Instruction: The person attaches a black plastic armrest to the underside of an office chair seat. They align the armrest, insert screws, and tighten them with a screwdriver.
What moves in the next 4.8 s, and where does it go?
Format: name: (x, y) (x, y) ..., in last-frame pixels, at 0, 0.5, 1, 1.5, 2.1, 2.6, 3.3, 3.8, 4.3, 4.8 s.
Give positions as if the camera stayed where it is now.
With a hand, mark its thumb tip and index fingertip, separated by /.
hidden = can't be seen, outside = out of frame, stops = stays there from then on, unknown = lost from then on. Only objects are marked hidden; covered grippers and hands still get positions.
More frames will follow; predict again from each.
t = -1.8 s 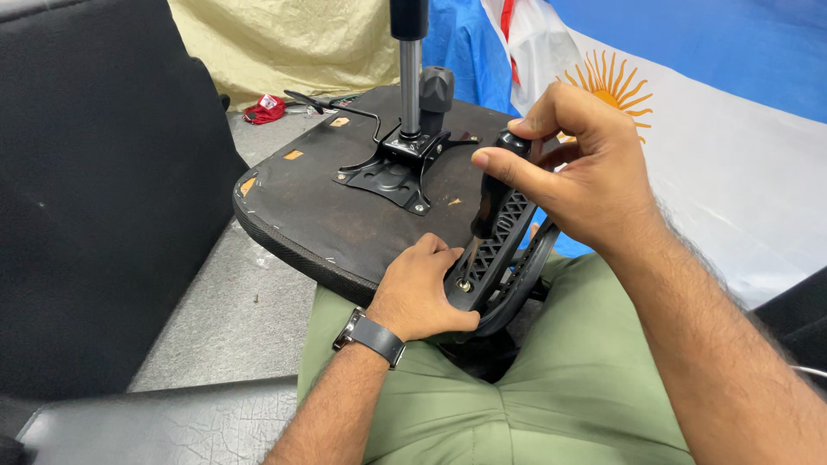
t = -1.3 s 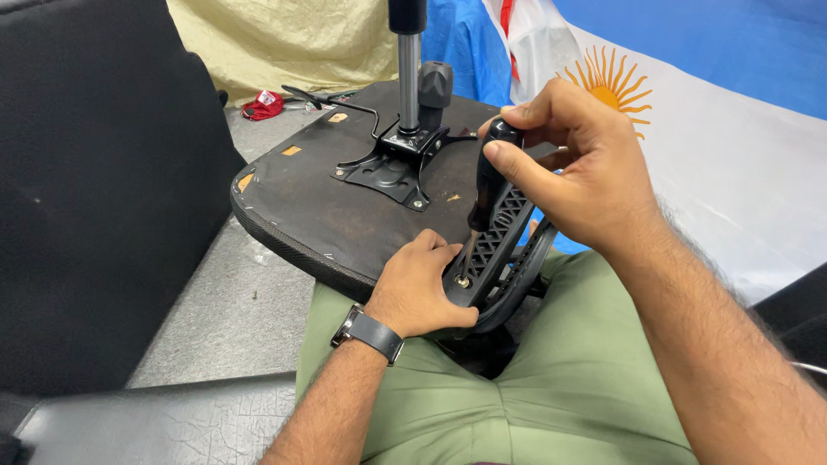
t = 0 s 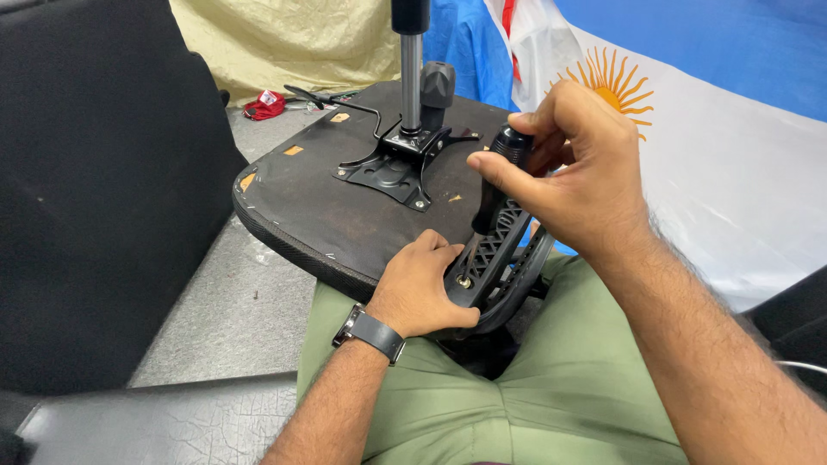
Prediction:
black-handled screwdriver: (492, 198) (492, 204) (479, 201) (474, 200) (484, 204) (489, 201) (487, 203) (491, 203) (485, 202) (483, 199)
right hand: (479, 161)/(525, 136) (473, 169)/(523, 140) (482, 170)/(511, 144) (483, 172)/(503, 145) (470, 169)/(507, 140) (475, 167)/(519, 139) (482, 170)/(521, 144) (474, 166)/(525, 139) (487, 171)/(519, 142) (493, 172)/(517, 145)

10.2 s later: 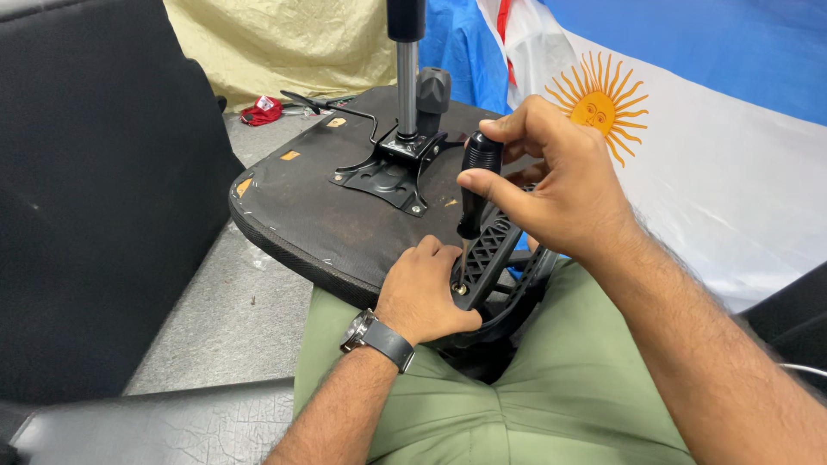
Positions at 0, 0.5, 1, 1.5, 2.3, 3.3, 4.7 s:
black-handled screwdriver: (473, 207) (470, 204) (487, 204) (473, 206) (472, 209) (469, 209) (470, 180)
left hand: (472, 317)/(454, 254) (472, 317)/(454, 255) (470, 316)/(454, 255) (472, 318)/(454, 256) (473, 318)/(454, 257) (472, 317)/(453, 257) (498, 159)/(481, 118)
right hand: (466, 178)/(497, 140) (468, 170)/(494, 139) (480, 148)/(526, 146) (481, 168)/(499, 144) (465, 170)/(503, 148) (467, 184)/(495, 146) (469, 261)/(460, 276)

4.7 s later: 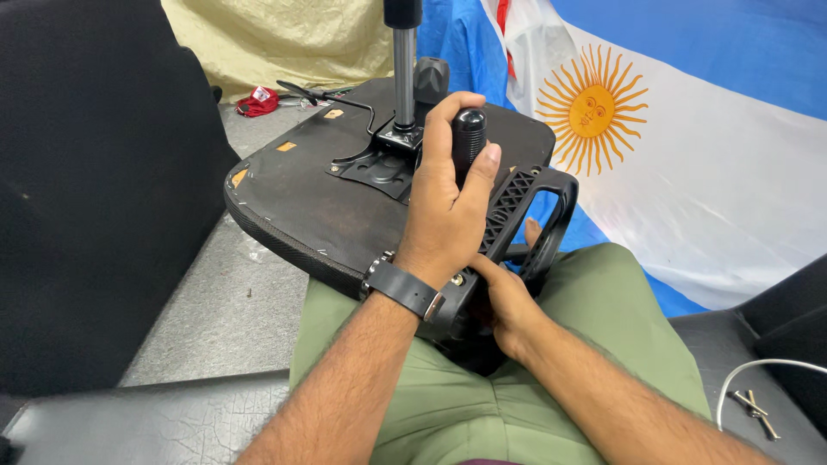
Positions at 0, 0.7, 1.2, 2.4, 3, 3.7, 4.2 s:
black-handled screwdriver: (467, 168) (473, 196) (471, 182) (477, 185) (460, 192) (473, 178) (463, 186)
left hand: (494, 146)/(477, 103) (476, 129)/(498, 177) (466, 121)/(492, 126) (483, 124)/(506, 145) (458, 125)/(483, 178) (456, 122)/(489, 141) (462, 107)/(476, 156)
right hand: (467, 252)/(459, 267) (463, 259)/(477, 265) (470, 261)/(480, 264) (469, 263)/(465, 260) (467, 266)/(468, 260) (469, 263)/(469, 255) (464, 274)/(467, 259)

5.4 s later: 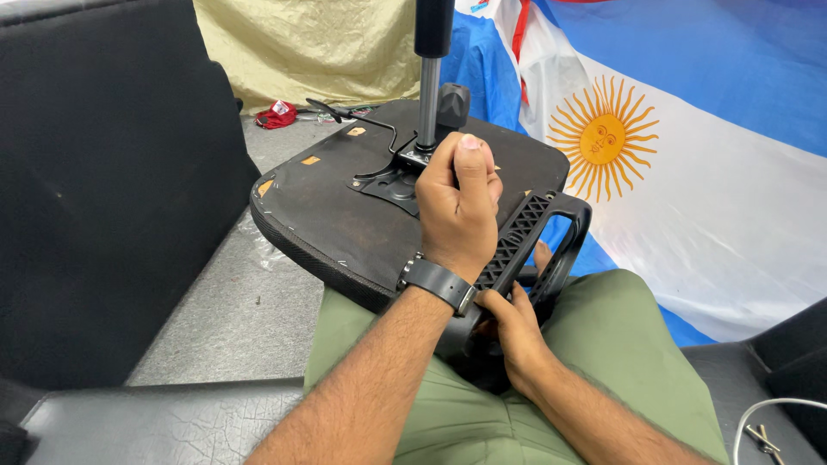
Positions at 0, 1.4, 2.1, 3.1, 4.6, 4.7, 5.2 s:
black-handled screwdriver: (479, 207) (492, 198) (500, 203) (612, 214) (748, 338) (722, 315) (627, 260)
black plastic armrest: (518, 243) (531, 240) (536, 237) (481, 249) (481, 249) (481, 249) (512, 255)
brass-colored screw: hidden hidden hidden hidden (703, 345) (677, 321) (591, 256)
left hand: (472, 138)/(489, 174) (517, 131)/(536, 143) (503, 150)/(522, 175) (616, 121)/(643, 124) (692, 349)/(683, 331) (620, 321)/(613, 292) (522, 285)/(523, 261)
right hand: (481, 296)/(483, 283) (484, 290)/(488, 277) (483, 290)/(484, 281) (559, 288)/(545, 254) (702, 329)/(702, 339) (677, 307)/(677, 316) (595, 244)/(594, 254)

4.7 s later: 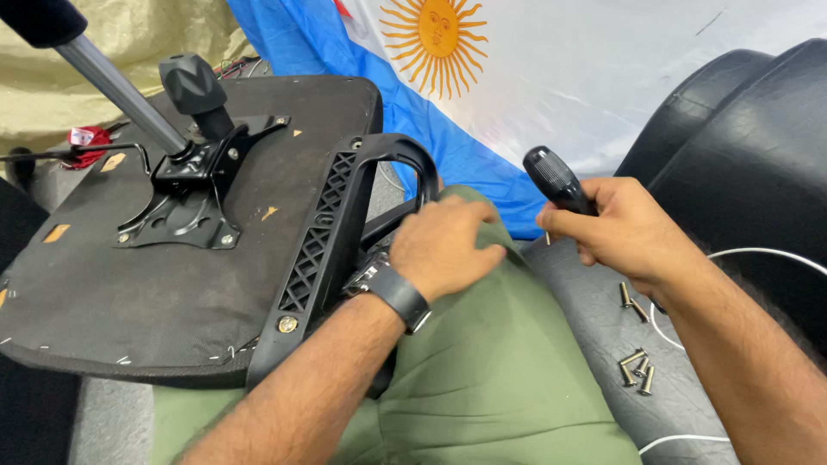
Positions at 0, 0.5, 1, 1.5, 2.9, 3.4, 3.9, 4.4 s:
black-handled screwdriver: (584, 214) (475, 194) (461, 184) (439, 168) (372, 204) (367, 199) (373, 197) (333, 149)
black plastic armrest: (328, 235) (367, 227) (347, 235) (344, 240) (340, 239) (340, 240) (332, 236) (325, 236)
brass-colored screw: (547, 235) (439, 203) (431, 176) (410, 165) (349, 226) (346, 227) (347, 224) (332, 217)
left hand: (496, 255)/(485, 223) (395, 251)/(390, 222) (354, 259)/(347, 181) (360, 247)/(326, 193) (362, 269)/(330, 201) (364, 268)/(329, 203) (362, 258)/(333, 197) (335, 225)/(332, 210)
right hand: (541, 222)/(546, 229) (438, 188)/(443, 198) (432, 160)/(429, 173) (417, 150)/(417, 160) (352, 234)/(355, 221) (348, 229)/(353, 220) (358, 229)/(368, 221) (319, 139)/(316, 44)

